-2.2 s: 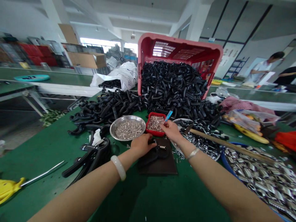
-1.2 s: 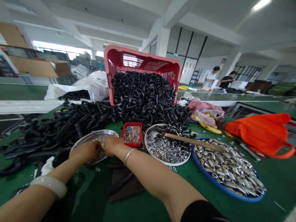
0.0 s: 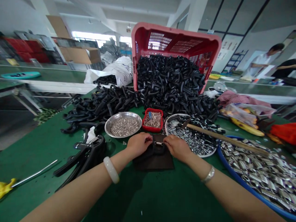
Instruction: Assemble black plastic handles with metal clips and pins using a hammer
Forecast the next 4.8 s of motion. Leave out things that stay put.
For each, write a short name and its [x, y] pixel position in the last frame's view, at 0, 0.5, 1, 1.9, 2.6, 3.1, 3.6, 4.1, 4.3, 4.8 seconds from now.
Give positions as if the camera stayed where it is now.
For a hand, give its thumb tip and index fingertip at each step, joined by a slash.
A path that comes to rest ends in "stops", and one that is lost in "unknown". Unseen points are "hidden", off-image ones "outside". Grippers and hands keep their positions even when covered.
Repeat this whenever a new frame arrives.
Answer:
left hand: [151, 142]/[152, 140] [151, 142]/[151, 140] [151, 141]/[151, 140] [156, 134]/[153, 138] [150, 141]/[150, 139] [149, 141]/[148, 140] [146, 141]/[147, 140] stops
right hand: [166, 143]/[164, 142] [165, 143]/[165, 145] [166, 144]/[166, 146] [156, 136]/[153, 135] [157, 143]/[156, 144] [156, 146]/[154, 146] [155, 143]/[153, 143] [155, 143]/[152, 142] [155, 143]/[151, 142] [154, 147]/[150, 147]

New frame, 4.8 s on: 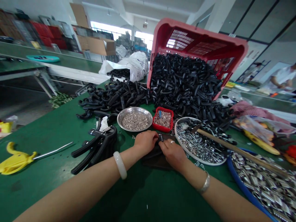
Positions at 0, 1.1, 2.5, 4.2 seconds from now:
wooden-handled hammer: [235, 149] [235, 149] [231, 155] [189, 158]
black handle and lever assembly: [157, 147] [165, 148] [167, 147] [160, 147]
left hand: [157, 138]/[158, 137] [162, 140]/[163, 140] [164, 158]/[167, 144] [159, 153]/[159, 136]
right hand: [164, 146]/[160, 145] [175, 157]/[168, 149] [228, 157]/[228, 161] [208, 180]/[195, 160]

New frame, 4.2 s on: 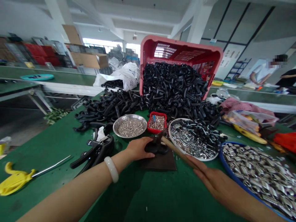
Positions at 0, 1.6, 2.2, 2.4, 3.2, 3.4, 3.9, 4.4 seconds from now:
wooden-handled hammer: [181, 155] [221, 153] [218, 152] stops
black plastic handle: hidden hidden hidden [174, 135] [174, 141] [173, 140] [174, 140] [184, 142]
silver metal clip: hidden hidden hidden hidden hidden hidden [259, 163] [211, 171]
left hand: [154, 155]/[154, 139] [148, 135]/[143, 133] [178, 138]/[175, 139] [178, 139]/[176, 132] [177, 145]/[176, 141] [177, 143]/[176, 139] [178, 144]/[176, 141] [185, 145]/[183, 144]
right hand: [197, 172]/[186, 156] [215, 144]/[212, 137] [191, 115]/[193, 116] unknown

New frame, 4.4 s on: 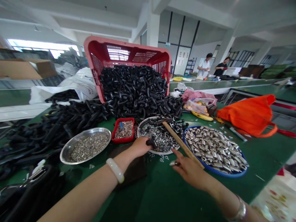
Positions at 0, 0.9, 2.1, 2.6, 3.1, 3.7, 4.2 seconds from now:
black plastic handle: [151, 142] [150, 135] [137, 156] [138, 158] [137, 165] [128, 159] [131, 158]
silver metal clip: [174, 163] [156, 173] [147, 143] [144, 144] [139, 147] [156, 135] [148, 140]
left hand: [151, 146]/[151, 145] [153, 138]/[152, 136] [142, 147]/[142, 147] [143, 149]/[142, 150] [141, 155]/[143, 157] [130, 145]/[135, 148] [132, 145]/[135, 149]
right hand: [175, 168]/[169, 152] [156, 173]/[155, 170] [149, 145]/[149, 141] [148, 143]/[148, 136] [143, 145]/[139, 142] [154, 137]/[151, 136] [142, 143]/[142, 143]

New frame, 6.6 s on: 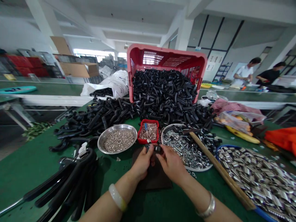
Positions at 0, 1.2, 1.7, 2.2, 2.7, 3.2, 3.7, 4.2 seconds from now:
wooden-handled hammer: [216, 163] [216, 163] [216, 163] [216, 163] [216, 163] [212, 155] [214, 158] [214, 159]
black plastic handle: [152, 150] [149, 156] [153, 152] [153, 158] [147, 157] [147, 157] [147, 157] [151, 159]
silver metal clip: [150, 142] [152, 146] [153, 145] [158, 156] [162, 158] stops
left hand: [154, 144]/[157, 147] [153, 143]/[155, 149] [162, 151]/[157, 153] [157, 170]/[150, 155] [152, 133]/[151, 133] [149, 136]/[148, 135] [153, 139]/[151, 139] [158, 149]/[154, 149]
right hand: [160, 152]/[159, 146] [157, 144]/[159, 145] [160, 145]/[161, 161] [159, 157]/[157, 155] [190, 151]/[190, 150] [202, 155]/[200, 154] [206, 157]/[204, 156] [206, 156]/[204, 156]

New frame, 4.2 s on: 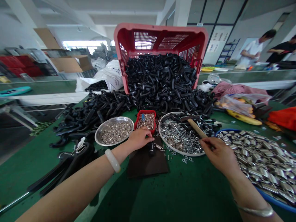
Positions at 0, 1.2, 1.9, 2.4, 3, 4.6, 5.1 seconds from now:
wooden-handled hammer: [209, 144] [181, 157] [207, 151] [212, 141] stops
black plastic handle: [149, 149] [147, 147] [147, 146] [162, 144] [155, 155] [154, 133] [154, 141]
silver metal clip: [159, 147] [159, 147] [159, 147] [156, 136] [159, 143] [157, 133] hidden
black plastic lever: hidden hidden hidden hidden [96, 115] [146, 135] [150, 146]
left hand: [154, 139]/[151, 139] [152, 156]/[147, 142] [152, 156]/[147, 141] [168, 158]/[157, 140] [104, 113]/[100, 115] [151, 130]/[154, 133] [163, 150]/[152, 139]
right hand: [202, 142]/[201, 142] [195, 175]/[185, 154] [205, 154]/[202, 139] [162, 134]/[161, 137] [157, 140]/[156, 145] [154, 134]/[154, 129] [154, 135]/[152, 139]

